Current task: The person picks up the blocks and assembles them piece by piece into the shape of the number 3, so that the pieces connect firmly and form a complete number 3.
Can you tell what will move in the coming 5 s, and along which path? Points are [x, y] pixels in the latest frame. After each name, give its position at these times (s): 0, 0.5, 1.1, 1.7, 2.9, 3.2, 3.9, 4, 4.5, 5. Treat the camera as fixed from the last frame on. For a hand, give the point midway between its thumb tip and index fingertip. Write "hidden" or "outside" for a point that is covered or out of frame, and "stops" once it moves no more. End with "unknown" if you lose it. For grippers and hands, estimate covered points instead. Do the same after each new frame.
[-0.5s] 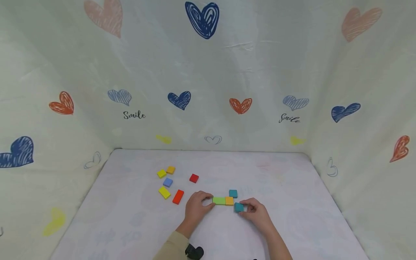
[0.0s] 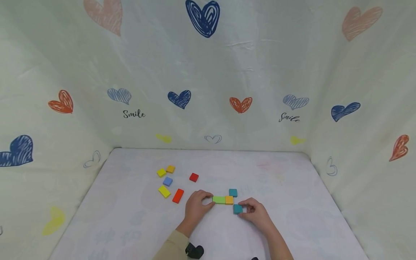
right hand: [237, 211] [238, 213] [237, 212] [237, 211] [237, 211] [237, 211] [237, 209] [238, 208] [230, 196] [207, 190]

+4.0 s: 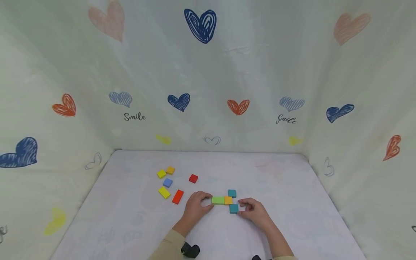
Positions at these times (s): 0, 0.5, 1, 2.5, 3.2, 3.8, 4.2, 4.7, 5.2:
red square block: [193, 178] [193, 178] [193, 178] [194, 178] [194, 179] [202, 180] [210, 183] [225, 192] [232, 204]
left hand: [211, 203] [202, 203] [180, 199] [164, 201] [167, 200] [182, 199] [194, 200] [204, 199] [209, 202]
right hand: [237, 209] [229, 197] [206, 191] [189, 182] [190, 182] [198, 181] [207, 184] [222, 192] [229, 205]

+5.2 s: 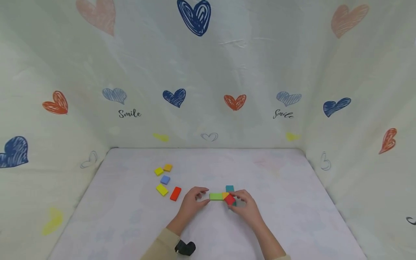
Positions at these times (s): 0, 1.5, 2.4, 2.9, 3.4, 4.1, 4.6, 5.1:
red square block: [229, 199] [228, 216] stops
right hand: [227, 201] [225, 219] [227, 219] stops

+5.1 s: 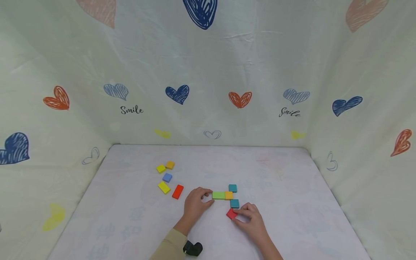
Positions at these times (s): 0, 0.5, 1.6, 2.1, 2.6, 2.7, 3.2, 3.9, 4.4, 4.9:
yellow rectangular block: [164, 187] [164, 187] [164, 187] [165, 189] [164, 193] [164, 195] [170, 197] [200, 206] [214, 212] [218, 216]
left hand: [211, 199] [208, 200] [165, 191] [164, 193] [165, 199] [165, 200] [171, 201] [202, 210] [216, 217] [220, 221]
right hand: [232, 218] [233, 212] [207, 201] [203, 204] [203, 206] [204, 207] [210, 204] [227, 203] [232, 207] [231, 210]

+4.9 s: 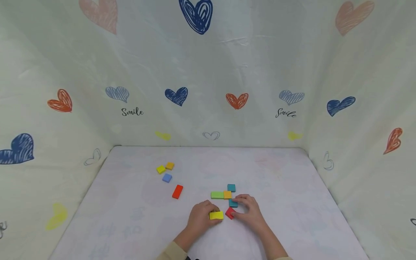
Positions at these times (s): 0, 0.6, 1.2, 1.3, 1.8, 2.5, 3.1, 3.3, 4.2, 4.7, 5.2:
left hand: [218, 220] [216, 220] [213, 220] [213, 220] [214, 220] [215, 220] [215, 220] [216, 220] [216, 219] [198, 202] [175, 187]

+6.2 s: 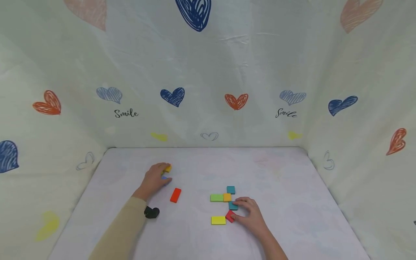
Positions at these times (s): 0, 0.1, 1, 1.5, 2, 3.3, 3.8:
orange square block: [168, 169] [168, 169] [169, 170] [179, 176] [191, 189] [204, 218] [204, 219]
left hand: [166, 174] [167, 173] [169, 172] [180, 179] [193, 191] [207, 220] [208, 223]

